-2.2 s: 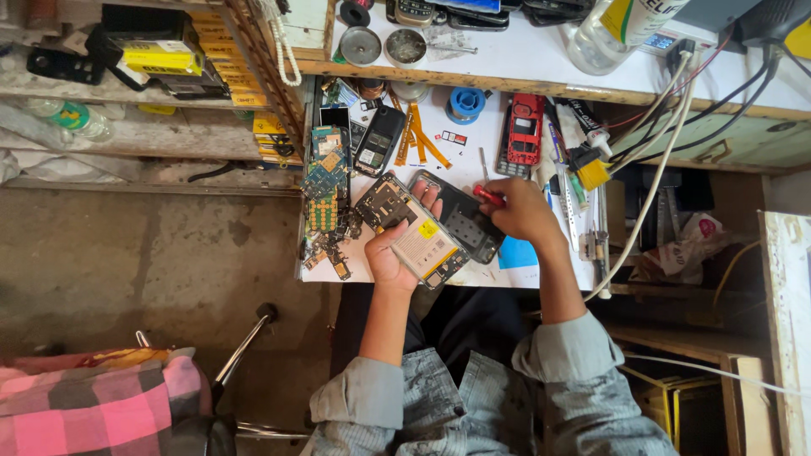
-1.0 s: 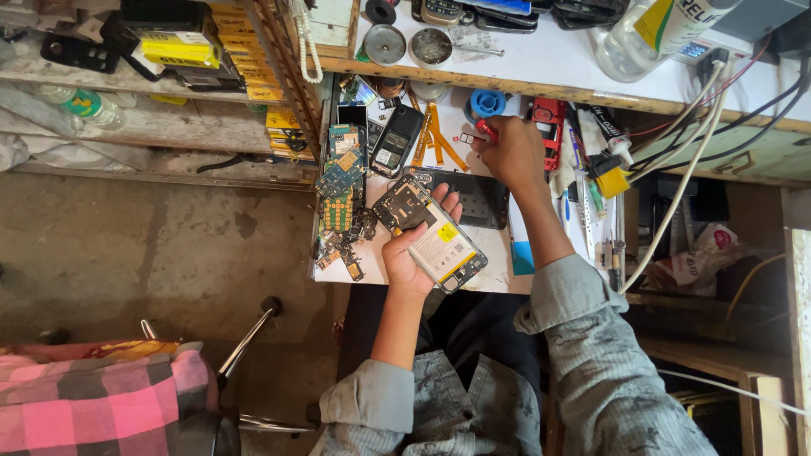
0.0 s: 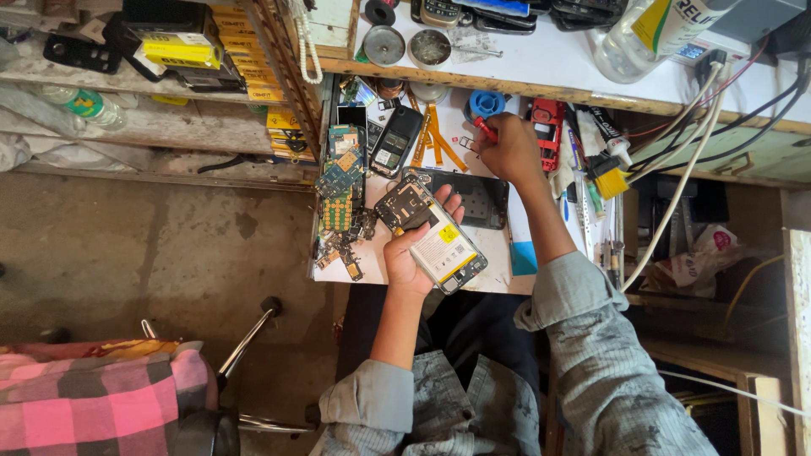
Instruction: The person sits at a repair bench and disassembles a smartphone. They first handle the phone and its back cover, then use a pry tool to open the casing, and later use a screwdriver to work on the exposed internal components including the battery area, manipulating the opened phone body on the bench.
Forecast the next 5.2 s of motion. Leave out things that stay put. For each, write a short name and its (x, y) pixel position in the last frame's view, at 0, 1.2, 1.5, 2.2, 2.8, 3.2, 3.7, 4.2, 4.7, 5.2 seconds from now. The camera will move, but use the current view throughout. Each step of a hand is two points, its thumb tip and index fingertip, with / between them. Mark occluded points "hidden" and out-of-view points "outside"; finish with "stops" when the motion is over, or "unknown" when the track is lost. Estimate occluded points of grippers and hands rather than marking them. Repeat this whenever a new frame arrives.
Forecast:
black phone back cover: (461, 199) (461, 199) (461, 199) (461, 199) (461, 199) (456, 198) (454, 196) (462, 177) (464, 155) (461, 155)
red screwdriver: (485, 129) (488, 174) (492, 182) (466, 129) (484, 157) (485, 181) (481, 180) (500, 164) (507, 141) (511, 207)
SIM tray with red and white card: (469, 143) (470, 190) (475, 200) (483, 161) stops
left hand: (424, 229)/(428, 188) (423, 228)/(432, 187) (422, 229)/(430, 186) (422, 229)/(430, 189) (418, 230)/(426, 188) (418, 228)/(425, 187) (417, 226)/(426, 187) (420, 227)/(426, 185) (420, 227)/(421, 183) (417, 224)/(411, 177)
right hand: (474, 140)/(476, 128) (470, 190)/(474, 189) (474, 194)/(483, 187) (447, 139)/(454, 128) (472, 178)/(477, 161) (470, 218)/(474, 178) (473, 235)/(475, 169) (479, 213)/(490, 157) (481, 187)/(506, 128) (509, 214)/(518, 212)

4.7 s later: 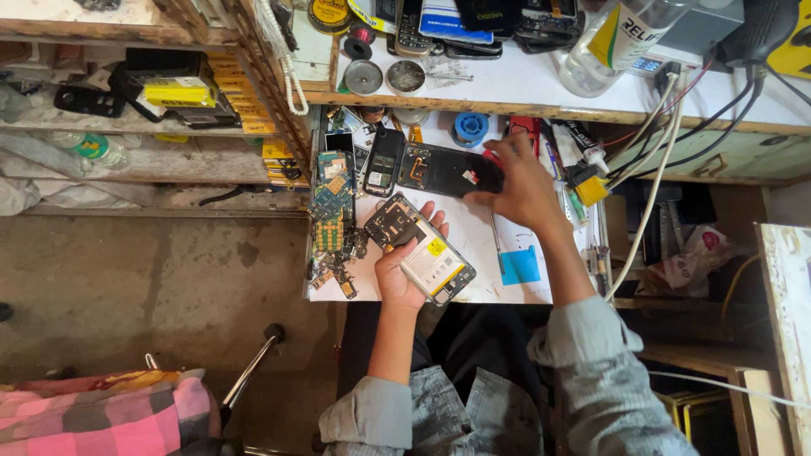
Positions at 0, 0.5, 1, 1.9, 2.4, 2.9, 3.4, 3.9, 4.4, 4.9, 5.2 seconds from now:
opened smartphone body with exposed battery: (421, 248) (415, 248) (415, 248) (412, 243) (412, 240) (426, 242) (436, 245) (442, 244) (451, 245) (459, 246) (459, 246)
red screwdriver: (492, 157) (501, 220) (539, 264) (469, 260) (445, 250) (464, 242) (467, 239) (552, 235) (522, 248) (585, 228) (609, 228)
left hand: (413, 244)/(413, 202) (410, 241)/(402, 197) (409, 241)/(409, 204) (411, 232)/(401, 195) (411, 233)/(396, 195) (361, 227)/(363, 190) (373, 242)/(356, 211) (424, 275)/(393, 206) (434, 274)/(403, 213) (434, 282)/(406, 221) (444, 281)/(409, 215)
right hand: (471, 202)/(490, 145) (500, 227)/(508, 224) (538, 270)/(551, 274) (437, 291)/(464, 232) (431, 288)/(435, 220) (457, 288)/(455, 226) (470, 281)/(456, 225) (541, 244)/(539, 229) (523, 253)/(520, 245) (572, 231)/(568, 225) (581, 225)/(582, 217)

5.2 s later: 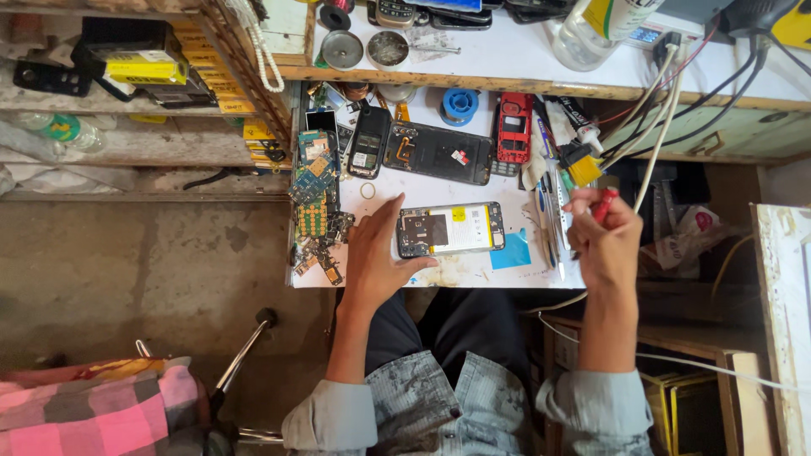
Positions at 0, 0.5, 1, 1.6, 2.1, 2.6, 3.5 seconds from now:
red screwdriver: (602, 209) (522, 296) (505, 359) (495, 358) (481, 333) (515, 270) (527, 217)
left hand: (434, 265)/(398, 198) (447, 286)/(444, 283) (481, 374)/(467, 367) (475, 365)/(457, 365) (463, 375)/(446, 376) (382, 351)/(418, 304) (276, 320)/(302, 305)
right hand: (574, 206)/(575, 198) (517, 308)/(517, 311) (476, 363)/(477, 366) (466, 360)/(471, 359) (449, 366)/(469, 345) (510, 261)/(497, 250) (527, 209)/(530, 211)

